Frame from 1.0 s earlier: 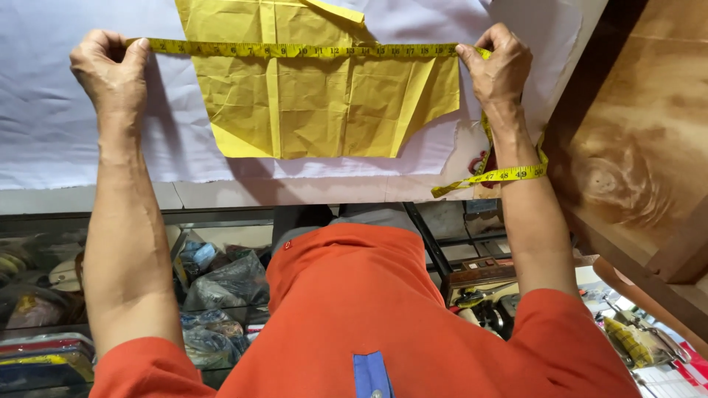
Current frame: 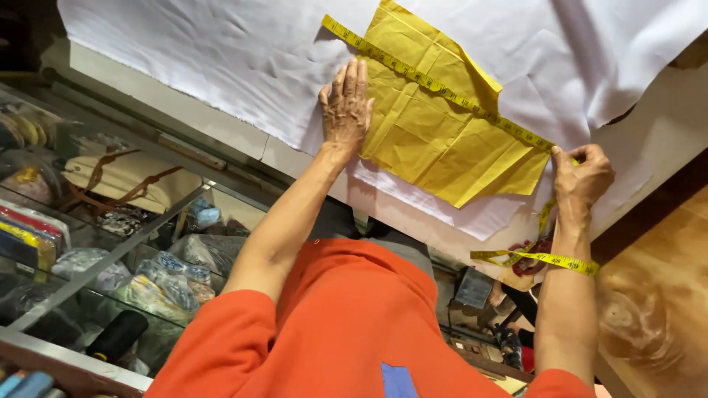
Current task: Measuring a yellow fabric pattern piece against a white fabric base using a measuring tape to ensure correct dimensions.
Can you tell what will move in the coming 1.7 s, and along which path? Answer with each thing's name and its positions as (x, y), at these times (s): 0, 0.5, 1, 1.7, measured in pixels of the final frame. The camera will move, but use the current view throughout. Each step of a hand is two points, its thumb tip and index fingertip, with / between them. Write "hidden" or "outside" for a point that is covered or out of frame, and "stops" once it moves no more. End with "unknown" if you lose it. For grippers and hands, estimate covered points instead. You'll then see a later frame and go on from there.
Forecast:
left hand: (373, 100)/(362, 62) (379, 96)/(363, 54) (380, 91)/(362, 44) (396, 58)/(357, 27)

